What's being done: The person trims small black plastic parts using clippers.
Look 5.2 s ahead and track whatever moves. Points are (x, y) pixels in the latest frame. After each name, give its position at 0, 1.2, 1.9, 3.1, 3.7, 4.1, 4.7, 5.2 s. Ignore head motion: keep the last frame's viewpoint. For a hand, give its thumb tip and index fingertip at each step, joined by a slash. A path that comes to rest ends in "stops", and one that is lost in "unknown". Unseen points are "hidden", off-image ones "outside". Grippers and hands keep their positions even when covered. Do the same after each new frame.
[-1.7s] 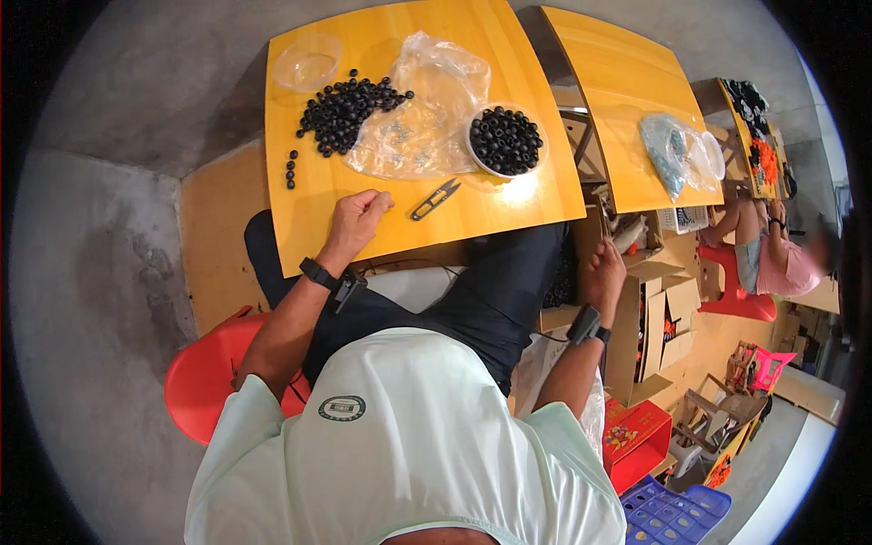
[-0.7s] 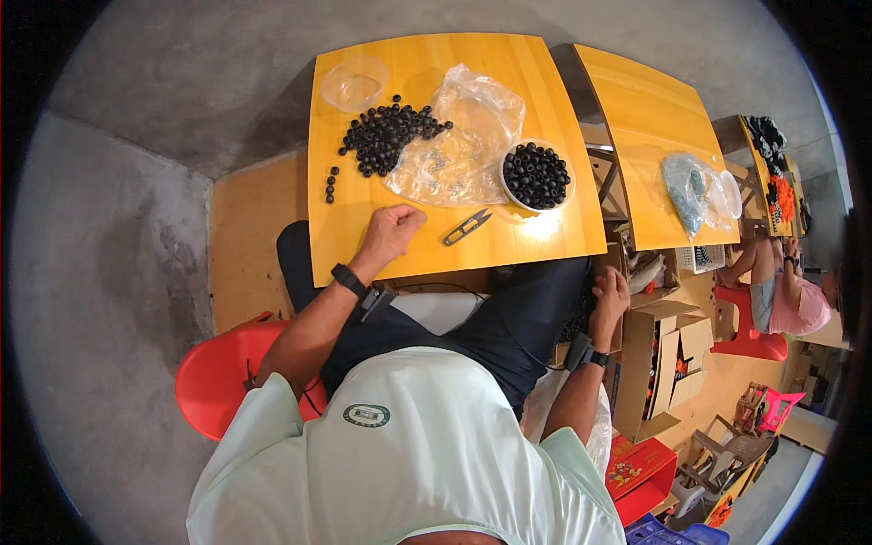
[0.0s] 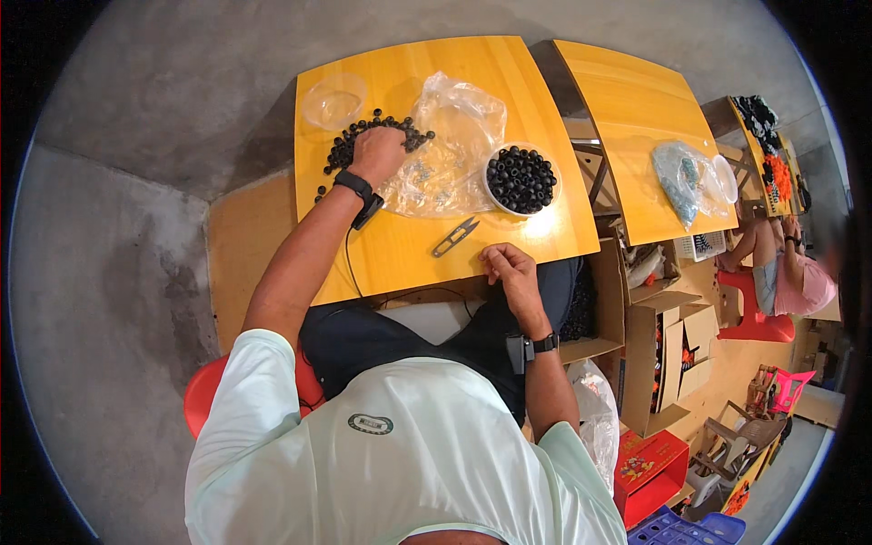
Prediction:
left hand: (398, 147)/(397, 144) (437, 210)/(434, 200) (406, 242)/(403, 235) (423, 189)/(421, 187) (444, 179)/(442, 176) (441, 180)/(437, 179) (431, 268)/(436, 261) (435, 283)/(443, 270)
right hand: (491, 251)/(483, 258) (466, 248)/(451, 248) (454, 257)/(438, 259) (456, 258)/(453, 259) (456, 257)/(453, 258) (459, 257)/(455, 256) (448, 268)/(439, 264) (446, 275)/(430, 269)

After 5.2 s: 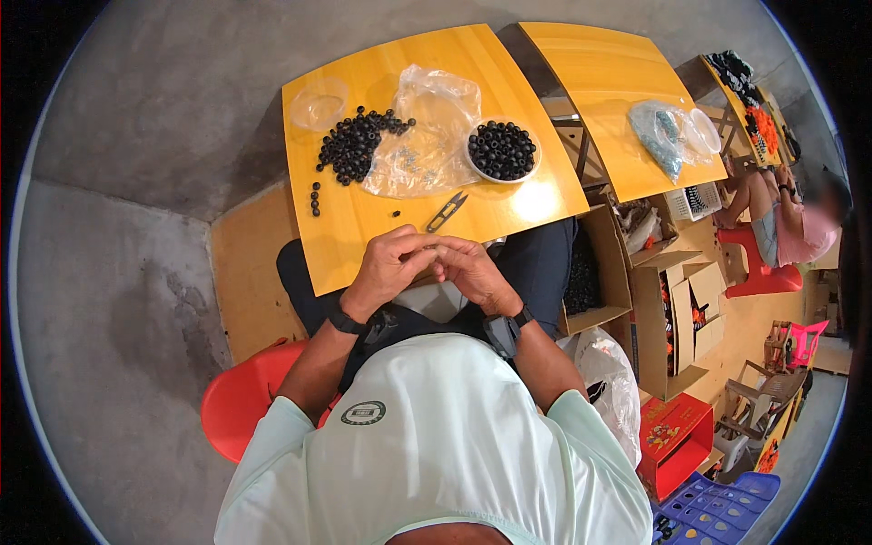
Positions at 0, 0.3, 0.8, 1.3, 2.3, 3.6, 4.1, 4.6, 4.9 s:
small black plastic plunger: (395, 214) (395, 214) (395, 214) (395, 214) (396, 214) hidden (426, 245) hidden hidden
left hand: (430, 255)/(437, 241) (425, 258)/(432, 244) (424, 256)/(430, 243) (421, 254)/(426, 244) (396, 225)/(392, 214) (422, 254)/(419, 248) (426, 254)/(420, 248) (429, 257)/(426, 251) (425, 260)/(422, 255)

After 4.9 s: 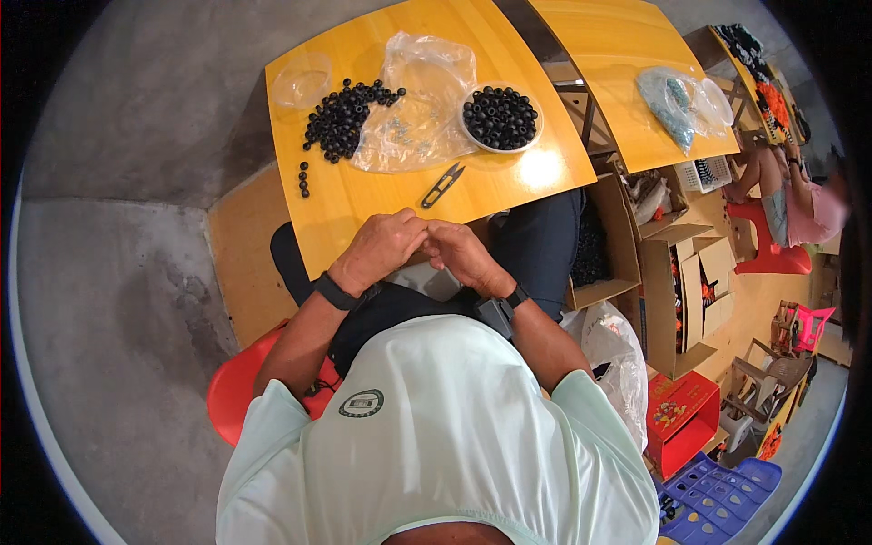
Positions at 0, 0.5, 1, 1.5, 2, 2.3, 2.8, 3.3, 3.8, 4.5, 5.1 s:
black round plastic bead shell: hidden hidden hidden (440, 226) (442, 223) (443, 222) (446, 219) (451, 214) (592, 194) hidden hidden
left hand: (422, 237)/(419, 232) (423, 239)/(426, 231) (431, 240)/(430, 228) (440, 238)/(431, 221) (447, 215)/(438, 234) (440, 211)/(441, 225) (406, 196)/(414, 214) (394, 194)/(400, 211) (396, 196)/(400, 212) (402, 203)/(403, 213) (400, 202)/(399, 212)
right hand: (430, 227)/(421, 235) (426, 233)/(424, 242) (436, 226)/(422, 235) (446, 221)/(431, 227) (439, 221)/(429, 233) (434, 220)/(422, 229) (453, 212)/(439, 221) (460, 208)/(441, 212) (602, 192)/(589, 185) (622, 233)/(616, 230) (610, 209)/(605, 209)

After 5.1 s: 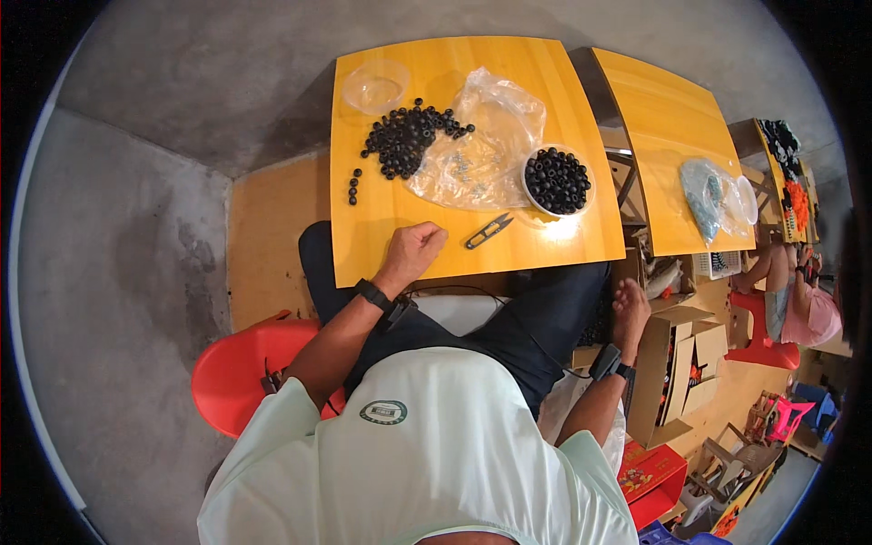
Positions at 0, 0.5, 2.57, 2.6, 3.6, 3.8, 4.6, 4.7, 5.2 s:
left hand: (442, 234)/(437, 243) (445, 219)/(442, 226) (446, 122)/(441, 126) (446, 126)/(441, 129) (455, 223)/(449, 213) (454, 220)/(450, 209) (471, 181)/(470, 171) (477, 183)/(476, 175) (466, 171)/(464, 166)
right hand: (629, 283)/(623, 282) (512, 216)/(506, 221) stops

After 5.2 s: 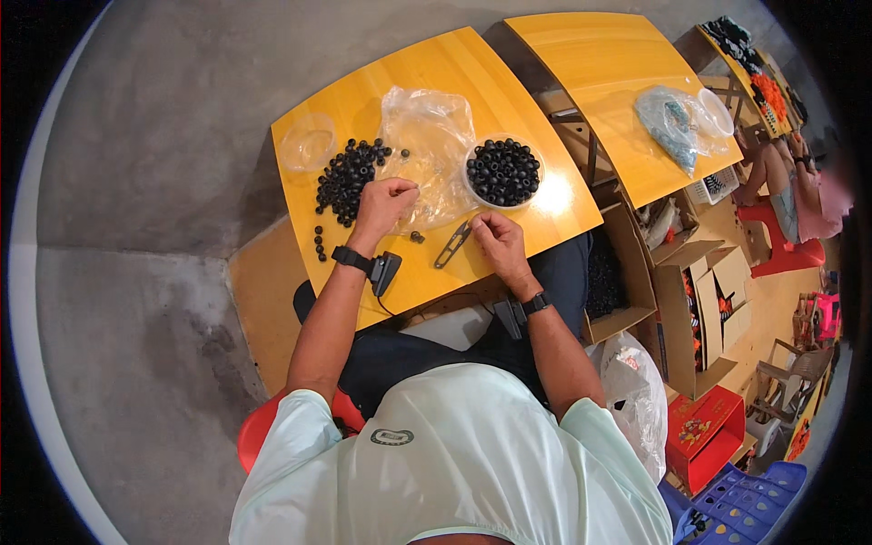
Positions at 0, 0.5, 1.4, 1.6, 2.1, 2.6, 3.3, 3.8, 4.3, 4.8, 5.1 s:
black round plastic bead shell: (414, 236) (414, 236) (414, 236) (414, 236) (416, 233) (417, 248) (418, 276) (413, 280) (419, 280) (425, 281) (428, 280)
left hand: (414, 193)/(413, 189) (413, 189)/(411, 187) (412, 194)/(412, 192) (406, 219)/(404, 215) (397, 247)/(396, 244) (393, 261)/(392, 257) (406, 282)/(404, 277) (406, 287)/(407, 281) (400, 287)/(403, 280) (429, 287)/(436, 270) (422, 287)/(427, 272)
right hand: (473, 223)/(469, 228) (473, 223)/(470, 228) (472, 223)/(469, 229) (471, 223)/(468, 228) (417, 240)/(417, 232) (413, 238)/(408, 238) (422, 284)/(414, 271) (421, 285)/(412, 275) (410, 285)/(397, 281) (435, 277)/(415, 275) (436, 280)/(416, 277)

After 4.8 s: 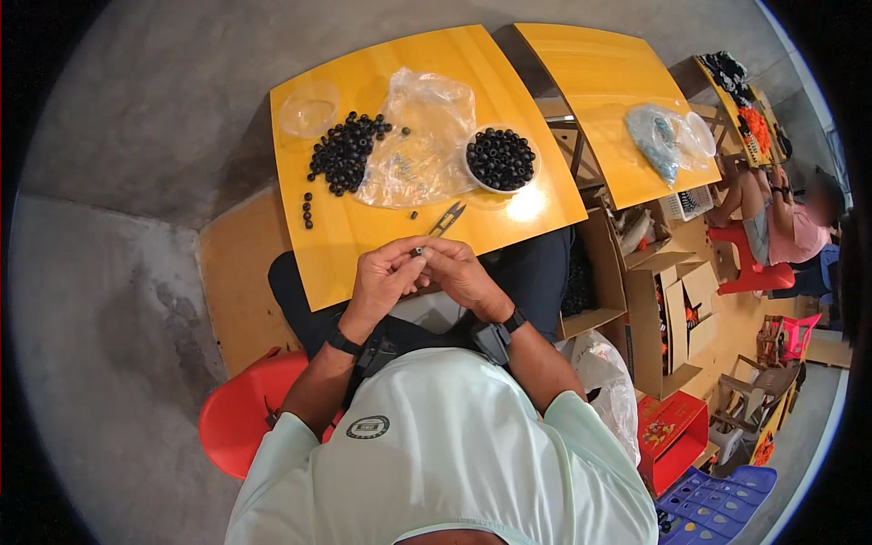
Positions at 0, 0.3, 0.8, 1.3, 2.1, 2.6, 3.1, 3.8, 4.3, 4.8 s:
black round plastic bead shell: (417, 252) (420, 251) (421, 255) (421, 257) (434, 257) stops
small black plastic plunger: (414, 214) (414, 214) (414, 214) (414, 214) (414, 214) (407, 213) (405, 226) (422, 246) (429, 251) (431, 254)
left hand: (421, 259)/(428, 243) (414, 259)/(420, 244) (417, 265)/(423, 251) (419, 267)/(424, 247) (419, 249)/(416, 244) (411, 216)/(405, 210) (407, 232)/(406, 226) (415, 251)/(418, 243) (426, 260)/(428, 249) (427, 259)/(431, 250)
right hand: (427, 250)/(406, 247) (427, 252)/(407, 249) (426, 257)/(408, 254) (430, 259)/(410, 255) (446, 257)/(435, 261) (450, 252)/(440, 255) (447, 249)/(435, 254) (442, 250)/(428, 253) stops

